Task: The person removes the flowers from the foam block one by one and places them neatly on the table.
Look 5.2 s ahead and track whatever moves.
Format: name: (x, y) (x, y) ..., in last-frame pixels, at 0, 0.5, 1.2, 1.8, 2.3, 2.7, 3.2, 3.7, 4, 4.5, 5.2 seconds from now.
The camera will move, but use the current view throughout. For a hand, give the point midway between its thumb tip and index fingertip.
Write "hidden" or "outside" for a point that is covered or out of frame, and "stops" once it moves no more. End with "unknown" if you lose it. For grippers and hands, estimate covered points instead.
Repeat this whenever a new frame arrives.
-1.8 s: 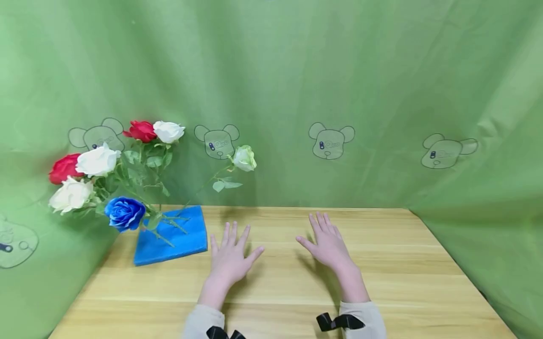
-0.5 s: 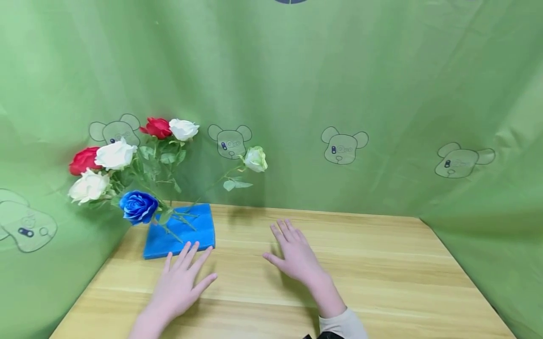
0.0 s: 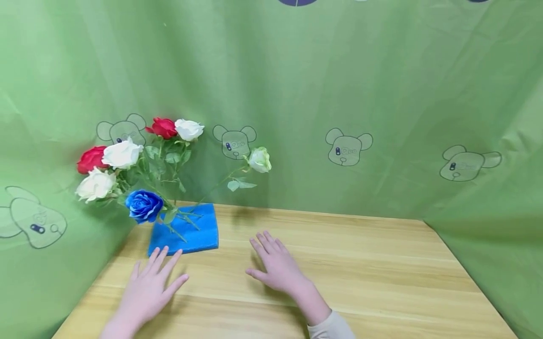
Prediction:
blue rose: (144, 206) (144, 206) (144, 206) (144, 206) (144, 206) (144, 206) (144, 206) (148, 207) (145, 200) (153, 195) (168, 165)
left hand: (200, 260) (173, 261) (173, 265) (175, 262) (178, 259) stops
right hand: (263, 252) (249, 254) (238, 235) (231, 231) (222, 218) (218, 213) (212, 212) stops

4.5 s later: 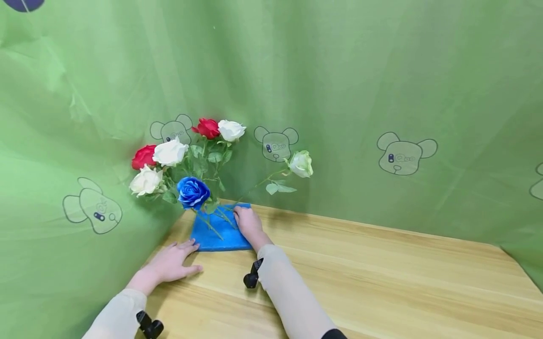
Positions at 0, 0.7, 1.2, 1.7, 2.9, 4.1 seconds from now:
blue rose: (193, 193) (208, 165) (232, 148) (268, 150) (348, 171) (457, 202)
right hand: (247, 211) (245, 211) (248, 223) (270, 237) (355, 268) (465, 308)

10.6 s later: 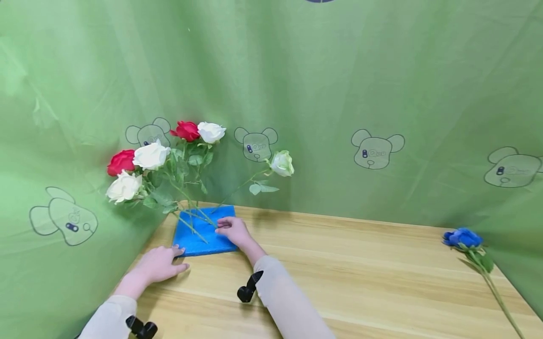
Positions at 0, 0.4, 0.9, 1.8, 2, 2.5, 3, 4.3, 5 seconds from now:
white rose: (152, 155) (152, 156) (157, 151) (185, 150) (194, 146) (245, 144) (288, 152) (348, 167) (373, 180)
right hand: (230, 225) (228, 224) (228, 223) (230, 223) (231, 223) (234, 220) (237, 221) (280, 240) (313, 263)

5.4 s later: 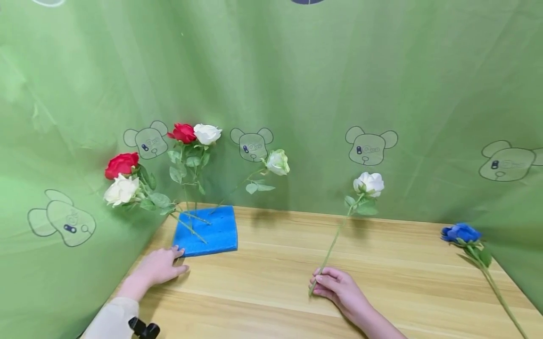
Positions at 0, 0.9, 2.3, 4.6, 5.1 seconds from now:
white rose: (368, 186) (394, 208) (422, 221) stops
right hand: (326, 275) (372, 302) (453, 309) unknown

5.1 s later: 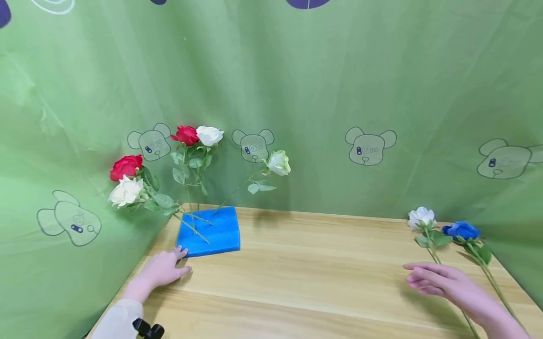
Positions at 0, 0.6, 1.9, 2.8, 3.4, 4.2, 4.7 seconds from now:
right hand: (423, 267) (364, 256) (285, 251) (245, 228) (230, 221) (220, 220) (221, 219)

